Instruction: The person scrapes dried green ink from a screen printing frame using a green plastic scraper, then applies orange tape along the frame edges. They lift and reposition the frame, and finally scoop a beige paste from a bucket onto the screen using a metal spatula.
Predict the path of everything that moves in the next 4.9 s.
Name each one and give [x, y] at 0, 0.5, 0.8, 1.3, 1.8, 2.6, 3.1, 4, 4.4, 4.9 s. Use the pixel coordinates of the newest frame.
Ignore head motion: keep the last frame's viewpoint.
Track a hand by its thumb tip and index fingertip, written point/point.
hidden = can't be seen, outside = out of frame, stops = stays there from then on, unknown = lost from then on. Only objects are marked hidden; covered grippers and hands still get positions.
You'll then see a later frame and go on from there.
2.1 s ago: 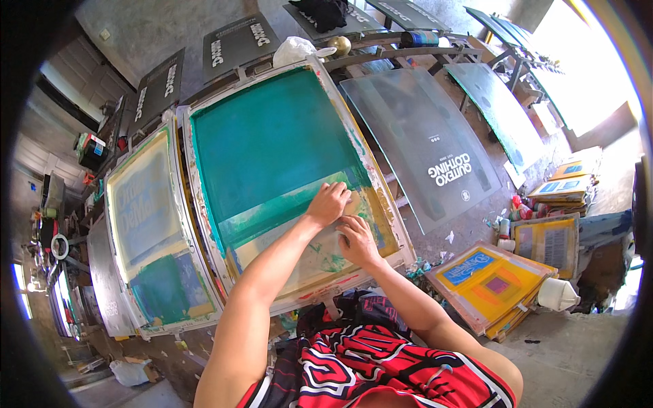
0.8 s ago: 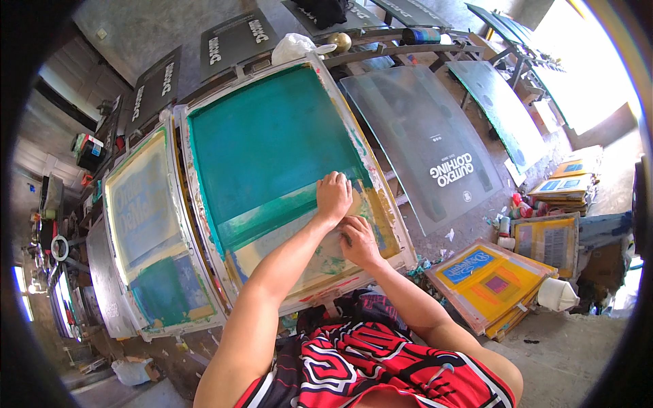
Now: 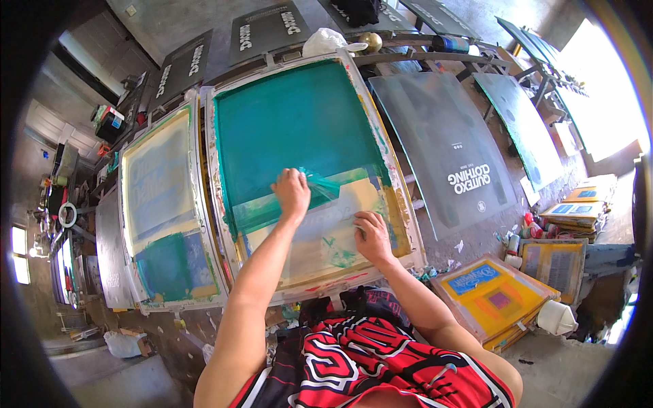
green ink-stained tape: [311, 186] [259, 203] [269, 198] [289, 202] [253, 209] [234, 222] [249, 226] [250, 253] [293, 227] [341, 222]
left hand: [302, 173]/[298, 178] [214, 195]/[219, 194] [264, 199]/[243, 188] [284, 206]/[283, 198] [228, 204]/[230, 198] [204, 217]/[207, 218] [247, 233]/[237, 230] [248, 261]/[247, 252] [301, 228]/[296, 228] [333, 217]/[336, 205]
right hand: [359, 230]/[357, 222] [361, 230]/[359, 221] [361, 228]/[358, 221] [339, 241]/[338, 222] [322, 246]/[325, 223] [328, 243]/[327, 221] [274, 303]/[262, 274] [284, 273]/[284, 263] [396, 190]/[389, 203] [393, 169]/[384, 177]

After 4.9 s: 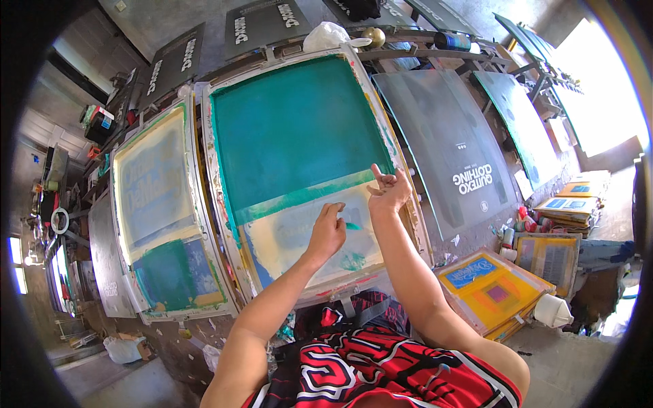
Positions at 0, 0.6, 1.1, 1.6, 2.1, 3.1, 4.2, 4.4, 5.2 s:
green ink-stained tape: [349, 224] [347, 237] [349, 236] [344, 236] [342, 238] [330, 240] [323, 242] stops
left hand: [341, 220]/[343, 207] [345, 222]/[344, 215] [351, 216]/[347, 216] [344, 218]/[339, 222] [338, 221]/[336, 224] [321, 224]/[323, 225] [314, 230]/[314, 228] [314, 229]/[314, 228] unknown
right hand: [400, 170]/[391, 179] [400, 168]/[393, 178] [395, 165]/[390, 171] [386, 165]/[385, 175] [388, 165]/[386, 172] [360, 180]/[353, 190] [319, 198]/[322, 193] stops

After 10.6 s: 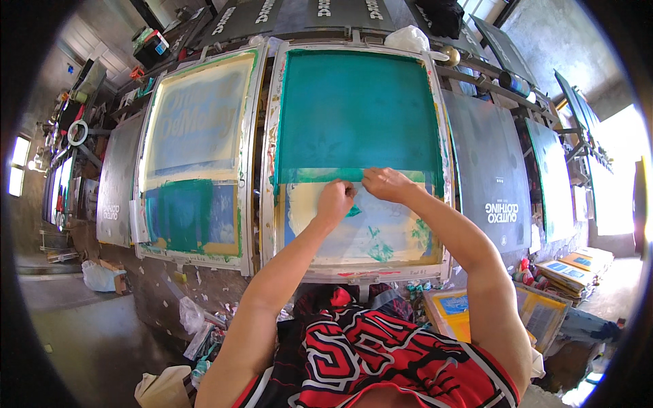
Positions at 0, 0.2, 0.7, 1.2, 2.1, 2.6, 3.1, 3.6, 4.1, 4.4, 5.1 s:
green ink-stained tape: [353, 210] [352, 209] [361, 176] [318, 170] [259, 169] [272, 173] [298, 187] [312, 196] [324, 200] [332, 207] [339, 222]
left hand: [353, 193]/[352, 189] [356, 191]/[355, 186] [353, 177]/[350, 176] [308, 153]/[305, 155] [223, 154]/[223, 157] [239, 160]/[247, 152] [293, 172]/[292, 179] [304, 178]/[306, 182] [317, 185]/[317, 184] [329, 188]/[329, 188] [345, 197]/[346, 198]
right hand: [368, 186]/[372, 185] [367, 184]/[370, 182] [375, 188]/[374, 184] [369, 188]/[373, 182] [334, 220]/[332, 206] [342, 213]/[342, 206] [368, 186]/[369, 183] [376, 186]/[376, 185] [372, 183]/[375, 184] stops

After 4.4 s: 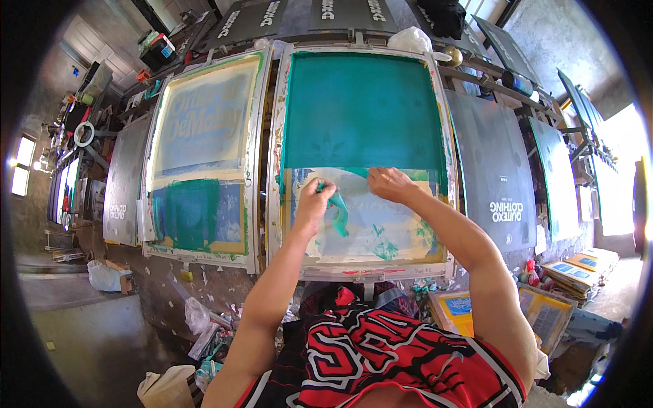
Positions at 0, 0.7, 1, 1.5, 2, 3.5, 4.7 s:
green ink-stained tape: [337, 206] [344, 221] [344, 223] [343, 224] [339, 226] [361, 205] [351, 219]
left hand: [334, 187]/[334, 187] [350, 196]/[351, 197] [349, 198]/[349, 197] [351, 199]/[348, 188] [348, 201]/[342, 179] [403, 204]/[408, 185] [353, 229]/[349, 197]
right hand: [376, 182]/[379, 181] [375, 184]/[378, 184] [376, 181]/[377, 177] [374, 181]/[376, 180] [375, 172]/[380, 171] [433, 213]/[435, 214] [368, 225]/[372, 219]

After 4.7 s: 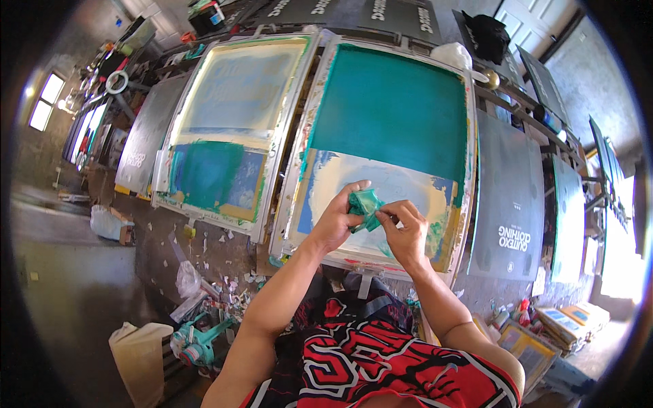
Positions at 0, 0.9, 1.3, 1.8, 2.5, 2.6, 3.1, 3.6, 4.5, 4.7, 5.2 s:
green ink-stained tape: [364, 208] [257, 261] [226, 274] [211, 332] [249, 385] [249, 381] hidden hidden hidden hidden hidden
left hand: [365, 216]/[367, 186] [230, 287]/[222, 279] [220, 305]/[212, 295] [206, 351]/[201, 349] [256, 400]/[255, 399] [270, 397]/[270, 396] [239, 350]/[233, 341] [265, 276]/[258, 277] [354, 222]/[356, 227] [357, 227]/[356, 235] [352, 229]/[349, 238]
right hand: [380, 216]/[385, 210] [262, 272]/[257, 265] [235, 290]/[220, 289] [205, 326]/[193, 332] [216, 366]/[214, 369] [218, 364]/[215, 367] [227, 338]/[220, 339] [286, 278]/[279, 272] [387, 252]/[384, 245] [383, 254]/[381, 247] [401, 227]/[405, 212]

